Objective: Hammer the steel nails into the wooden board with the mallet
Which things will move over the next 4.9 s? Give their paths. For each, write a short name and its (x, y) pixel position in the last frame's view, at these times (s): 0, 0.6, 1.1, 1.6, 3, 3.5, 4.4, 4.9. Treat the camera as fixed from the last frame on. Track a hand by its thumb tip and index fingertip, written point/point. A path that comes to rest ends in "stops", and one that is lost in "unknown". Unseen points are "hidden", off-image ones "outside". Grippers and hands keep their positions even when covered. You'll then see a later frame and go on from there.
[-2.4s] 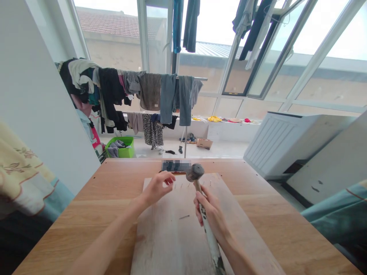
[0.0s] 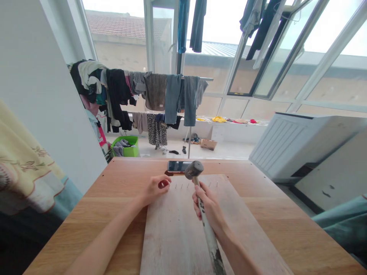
rubber mallet: (202, 209) (185, 210) (182, 212) (213, 226) (205, 233) stops
pale wooden board: (200, 225) (200, 225) (200, 225) (200, 225) (267, 230) (204, 227) (193, 225) (193, 225)
left hand: (168, 185)/(170, 184) (168, 188)/(170, 184) (166, 190)/(169, 186) (170, 189)/(172, 179) (242, 248)/(240, 222) (160, 234)/(167, 223) (176, 189)/(178, 189) (183, 189)/(186, 189)
right hand: (194, 184)/(192, 187) (176, 190)/(173, 189) (172, 196)/(170, 195) (205, 217)/(205, 221) (337, 246)/(329, 237) (280, 249)/(272, 232) (204, 183)/(202, 186) (193, 187)/(193, 192)

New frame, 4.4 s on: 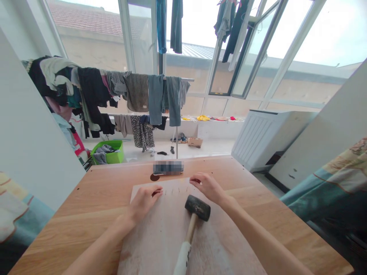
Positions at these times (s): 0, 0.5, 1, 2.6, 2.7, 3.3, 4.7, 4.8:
rubber mallet: (190, 233) (190, 233) (190, 233) (190, 233) (190, 233) (202, 232) (203, 231) (205, 233)
pale wooden board: (181, 228) (181, 228) (181, 228) (170, 230) (184, 230) (191, 226) stops
left hand: (162, 193)/(164, 192) (169, 191)/(172, 191) (161, 211)/(166, 195) unknown
right hand: (190, 183)/(188, 186) (179, 188)/(179, 193) (178, 203)/(173, 201) (221, 231)/(216, 217) (239, 228)/(233, 217) (201, 227)/(195, 220) (199, 231)/(195, 229) (200, 230)/(199, 234)

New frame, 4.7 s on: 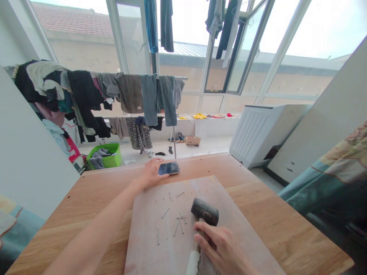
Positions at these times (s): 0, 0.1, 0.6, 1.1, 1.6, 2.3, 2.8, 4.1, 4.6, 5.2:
rubber mallet: (199, 235) (201, 237) (235, 221) (238, 227) (241, 223) (238, 212) (236, 216) stops
steel nail: (180, 195) (180, 195) (189, 187) (208, 186) (209, 188) (207, 185) (207, 188) stops
steel nail: (181, 218) (181, 218) hidden hidden hidden hidden hidden hidden hidden (195, 212)
left hand: (167, 175)/(164, 162) (169, 174)/(167, 169) (180, 197)/(187, 197) (207, 188)/(211, 187) (209, 190)/(214, 190) (208, 189)/(211, 183) (207, 190)/(211, 183) (207, 190)/(212, 185) (207, 194)/(209, 185) (191, 209)/(197, 211)
right hand: (196, 236)/(193, 233) (197, 235)/(196, 238) (228, 223)/(226, 212) (230, 224)/(222, 212) (228, 210)/(223, 199) (225, 194)/(219, 186) (224, 196)/(217, 194) (220, 197)/(215, 195) (222, 195)/(218, 192) (221, 195)/(219, 192)

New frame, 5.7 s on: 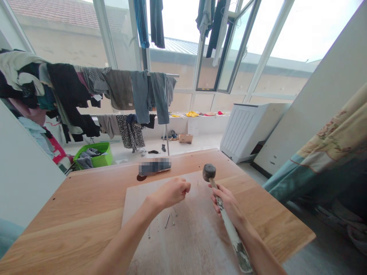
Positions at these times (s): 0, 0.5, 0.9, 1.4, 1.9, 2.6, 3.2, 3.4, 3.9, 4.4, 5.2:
rubber mallet: (221, 206) (221, 207) (220, 207) (220, 206) (213, 209) (215, 208) (215, 208) (216, 208) (215, 207) (206, 209) (206, 210)
steel nail: (187, 191) (185, 184) (188, 178) (191, 182) (189, 182) (190, 184) (190, 184) (190, 184) (190, 184) hidden hidden
steel nail: (175, 212) (175, 212) (175, 212) (175, 212) (175, 212) (178, 213) (177, 212) (181, 184) (183, 185) stops
left hand: (181, 194)/(186, 198) (182, 186)/(184, 192) (188, 178)/(192, 177) (190, 184)/(193, 182) (189, 185)/(193, 176) (174, 209)/(177, 216) (174, 210)/(179, 214) (179, 187)/(184, 185) (183, 186)/(185, 185) (182, 188)/(186, 180) (171, 230)/(173, 228)
right hand: (210, 188)/(208, 187) (210, 188)/(208, 186) (209, 188)/(207, 187) (209, 188)/(207, 185) (205, 192)/(198, 188) (206, 192)/(200, 188) (206, 191)/(201, 187) (206, 190)/(200, 187) (206, 189)/(201, 186) (195, 194)/(192, 194) (196, 194)/(192, 191)

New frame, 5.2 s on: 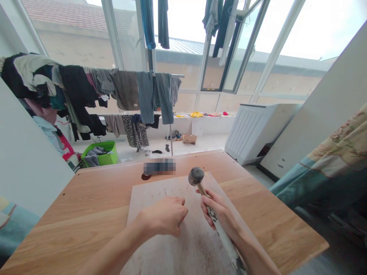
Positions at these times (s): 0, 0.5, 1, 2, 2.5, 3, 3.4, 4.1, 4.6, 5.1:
rubber mallet: (210, 211) (211, 212) (211, 211) (201, 216) (202, 213) (206, 211) (205, 210) (192, 213) stops
steel nail: (179, 221) (181, 215) (178, 184) (178, 186) (179, 189) stops
steel nail: (170, 221) (170, 221) (170, 221) (170, 221) (170, 221) (169, 200) (169, 188) stops
left hand: (175, 229)/(177, 227) (174, 217)/(178, 221) (179, 185)/(180, 185) (176, 188)/(182, 182) (177, 189)/(182, 182) unknown
right hand: (201, 195)/(196, 191) (201, 195)/(197, 194) (201, 194)/(197, 193) (192, 201)/(186, 198) (194, 200)/(188, 195) (198, 195)/(193, 189) (197, 195)/(193, 190) (183, 198)/(179, 194) (183, 200)/(178, 194) (181, 201)/(177, 197)

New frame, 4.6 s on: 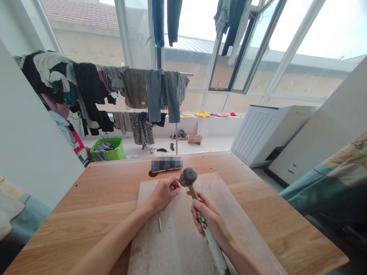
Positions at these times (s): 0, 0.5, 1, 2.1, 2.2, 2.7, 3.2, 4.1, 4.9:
steel nail: (168, 204) (168, 204) (168, 204) (168, 204) (168, 204) (168, 204) (168, 204) (164, 196) (165, 191)
left hand: (179, 189)/(183, 185) (177, 190)/(183, 185) (174, 191)/(180, 184) (172, 189)/(175, 188) (171, 190)/(175, 188) (169, 191)/(176, 183) (170, 191)/(176, 183) (158, 197)/(159, 199) (160, 192)/(161, 198)
right hand: (193, 199)/(187, 193) (190, 200)/(185, 196) (192, 200)/(186, 195) (193, 198)/(188, 192) (193, 198)/(188, 192) (185, 202)/(180, 197) (184, 204)/(180, 199) (187, 200)/(184, 196) (188, 201)/(183, 196)

